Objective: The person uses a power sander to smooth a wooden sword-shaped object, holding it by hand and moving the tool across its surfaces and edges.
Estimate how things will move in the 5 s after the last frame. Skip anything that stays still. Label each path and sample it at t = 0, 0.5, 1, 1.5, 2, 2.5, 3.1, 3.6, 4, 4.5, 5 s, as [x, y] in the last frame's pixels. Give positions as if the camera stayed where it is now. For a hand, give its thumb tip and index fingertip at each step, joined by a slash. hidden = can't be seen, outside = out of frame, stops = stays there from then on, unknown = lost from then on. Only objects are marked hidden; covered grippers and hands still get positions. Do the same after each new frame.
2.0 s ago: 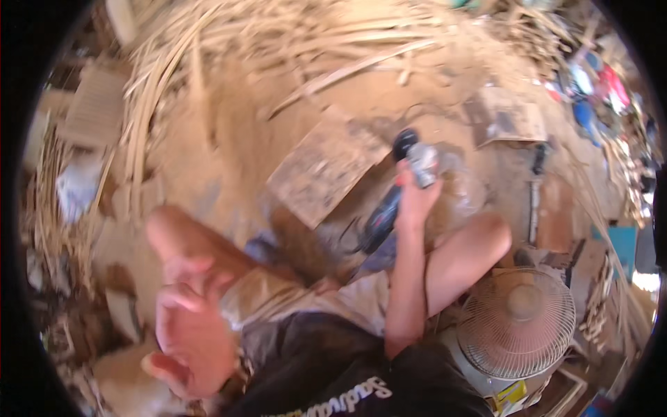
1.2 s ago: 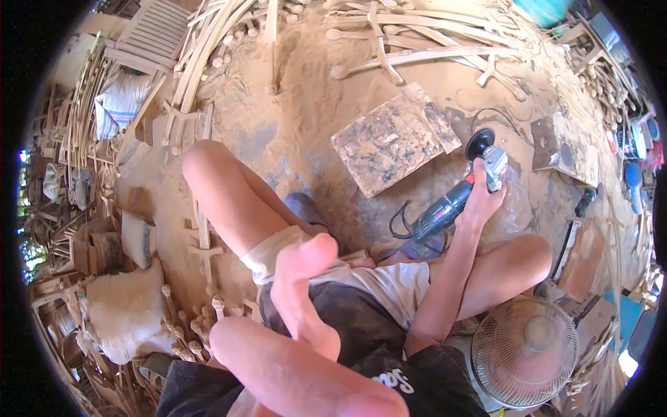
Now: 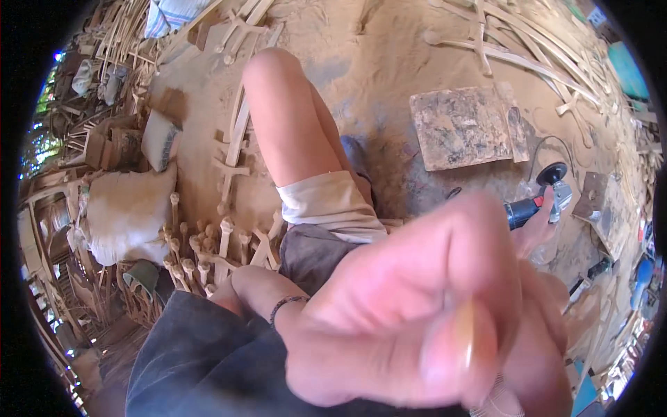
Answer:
power sander (angle grinder with black disc): [526, 208] [515, 213] [511, 214] [516, 213] [516, 217] [509, 221] [527, 220] [520, 224] [522, 240] [525, 237] [510, 223]
wooden sword with crossguard: [240, 123] [240, 123] [240, 123] [240, 123] [240, 123] [240, 123] [243, 126] [209, 96] [237, 39] [475, 100] [468, 119]
left hand: [405, 358]/[471, 360] [423, 338]/[445, 393] [450, 221]/[466, 309] [435, 159]/[452, 192] [315, 134]/[305, 121] [240, 195]/[225, 197] [246, 177]/[250, 183] [205, 161]/[211, 163] [226, 135]/[247, 140] [443, 153]/[445, 163] [419, 145]/[436, 181]
right hand: [549, 188]/[550, 191] [549, 185]/[547, 188] [547, 185]/[547, 188] [547, 186]/[554, 190] [549, 190]/[543, 198] [536, 183]/[532, 188] [548, 180]/[547, 185] [551, 190]/[548, 192] [555, 211]/[553, 211] [554, 214]/[563, 219] [535, 191]/[553, 202]

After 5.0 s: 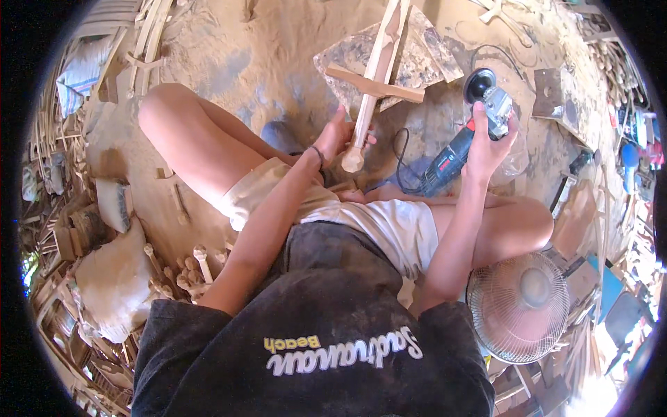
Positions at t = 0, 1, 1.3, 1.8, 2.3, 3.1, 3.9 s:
power sander (angle grinder with black disc): [462, 146] [455, 145] [431, 117] [404, 111] [449, 116] [450, 118] [349, 83]
wooden sword with crossguard: [382, 57] [383, 59] [381, 52] [381, 56] [383, 52] [382, 52] [387, 43]
left hand: [340, 102]/[373, 130] [372, 140]/[367, 152] [378, 143]/[371, 141] [378, 144]/[371, 142] [376, 144]/[370, 141] [375, 146]/[370, 147] [379, 144]/[369, 139]
right hand: [477, 105]/[503, 110] [459, 99]/[492, 101] [415, 107]/[451, 88] [389, 114]/[419, 90] [434, 108]/[468, 97] [436, 113]/[470, 105] [338, 93]/[362, 62]

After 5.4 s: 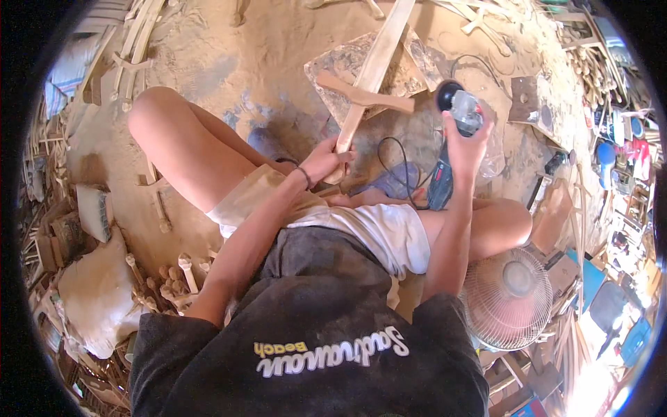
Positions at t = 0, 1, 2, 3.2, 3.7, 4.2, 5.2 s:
power sander (angle grinder with black disc): [452, 146] [396, 115] [433, 116] [383, 112] [415, 112] [456, 143] [410, 125]
wooden sword with crossguard: [375, 65] [368, 69] [366, 62] [372, 61] [369, 61] [367, 59] [342, 77]
left hand: [356, 154]/[356, 149] [367, 151]/[361, 153] [362, 150]/[358, 157] [363, 150]/[356, 147] [362, 154]/[358, 151] [352, 152]/[338, 151] [326, 178]/[317, 202]
right hand: [446, 114]/[477, 109] [385, 123]/[411, 105] [421, 113]/[453, 107] [374, 122]/[400, 98] [403, 116]/[433, 102] [448, 116]/[476, 108] [394, 137]/[417, 97]

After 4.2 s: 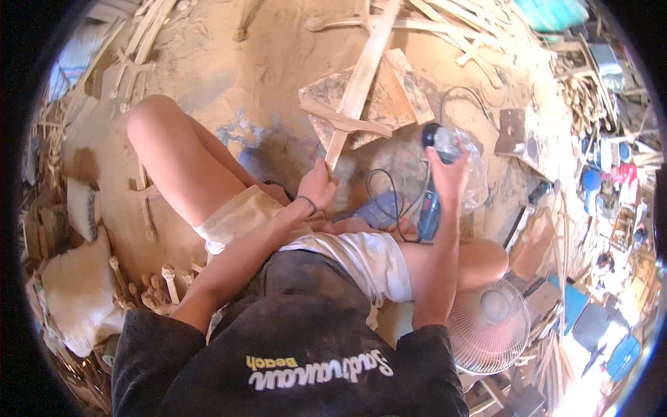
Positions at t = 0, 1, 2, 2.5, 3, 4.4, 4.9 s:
power sander (angle grinder with black disc): [439, 175] [392, 160] [382, 124] [384, 128] [446, 149] [400, 137] [382, 156]
wooden sword with crossguard: [359, 89] [333, 107] [334, 102] [334, 108] [327, 115] [337, 114] [328, 123]
left hand: [337, 180]/[324, 178] [310, 205]/[301, 227] [307, 206]/[301, 228] [306, 204]/[298, 223] [307, 209]/[310, 211] [314, 207]/[309, 220] [311, 208]/[305, 218]
right hand: [432, 149]/[460, 141] [376, 172]/[401, 133] [363, 143]/[392, 108] [361, 144]/[393, 110] [419, 140]/[446, 117] [376, 154]/[413, 121] [370, 166]/[403, 130]

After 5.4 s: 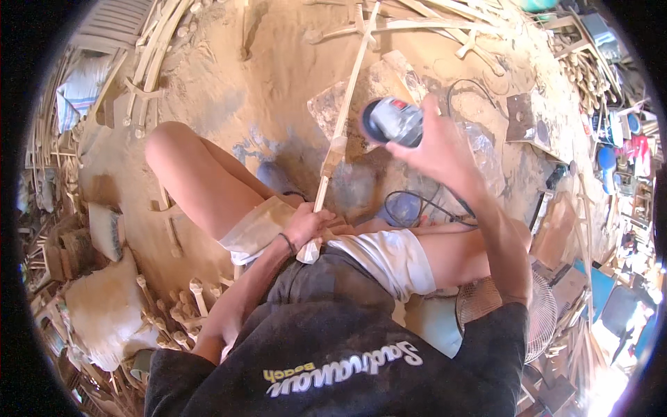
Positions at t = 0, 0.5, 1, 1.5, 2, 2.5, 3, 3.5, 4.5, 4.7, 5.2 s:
power sander (angle grinder with black disc): [404, 129] [456, 163] [465, 155] [500, 93] [397, 94] [386, 93] [391, 93] [378, 96] [394, 95] [368, 104] [366, 106]
wooden sword with crossguard: [343, 120] [283, 66] [175, 48] outside [379, 61] [380, 58] [379, 65] [384, 75] [378, 76] [375, 79] [385, 88]
left hand: [334, 214]/[327, 220] [184, 186]/[169, 170] unknown
right hand: [395, 145]/[425, 111] [453, 126]/[460, 126] [484, 117]/[469, 118] [498, 57]/[531, 48] [370, 115]/[428, 64] [363, 113]/[416, 69] [364, 115]/[417, 69] [362, 116]/[409, 73] [367, 115]/[419, 73] [352, 132]/[403, 79] [351, 136]/[399, 83]

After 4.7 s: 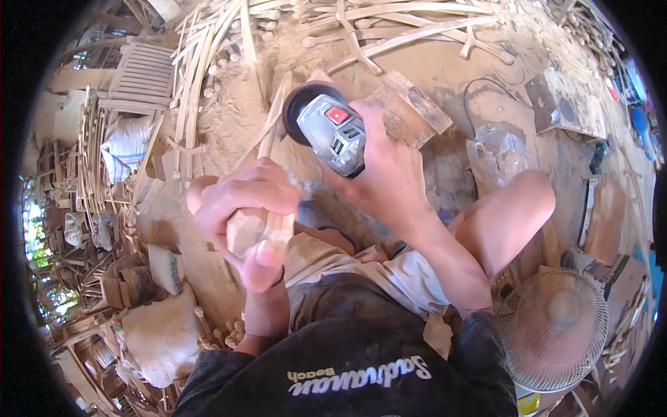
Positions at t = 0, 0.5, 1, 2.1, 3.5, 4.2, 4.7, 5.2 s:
power sander (angle grinder with black disc): [335, 138] [334, 140] [338, 140] [334, 145] [394, 118] [328, 149] [333, 145] [331, 143]
wooden sword with crossguard: [269, 130] [278, 134] [276, 136] [256, 132] [199, 141] [242, 137] [247, 129] [253, 130]
left hand: [281, 260]/[287, 203] [286, 271]/[290, 211] [307, 271]/[310, 219] [275, 286]/[276, 228] [196, 281]/[145, 200] [292, 267]/[263, 241] [292, 261]/[266, 233] [288, 270]/[268, 241]
right hand: [329, 166]/[360, 105] [330, 170]/[358, 109] [333, 166]/[367, 107] [328, 171]/[357, 112] [367, 131]/[408, 87] [319, 174]/[346, 114] [322, 173]/[349, 116] [318, 168]/[347, 111]

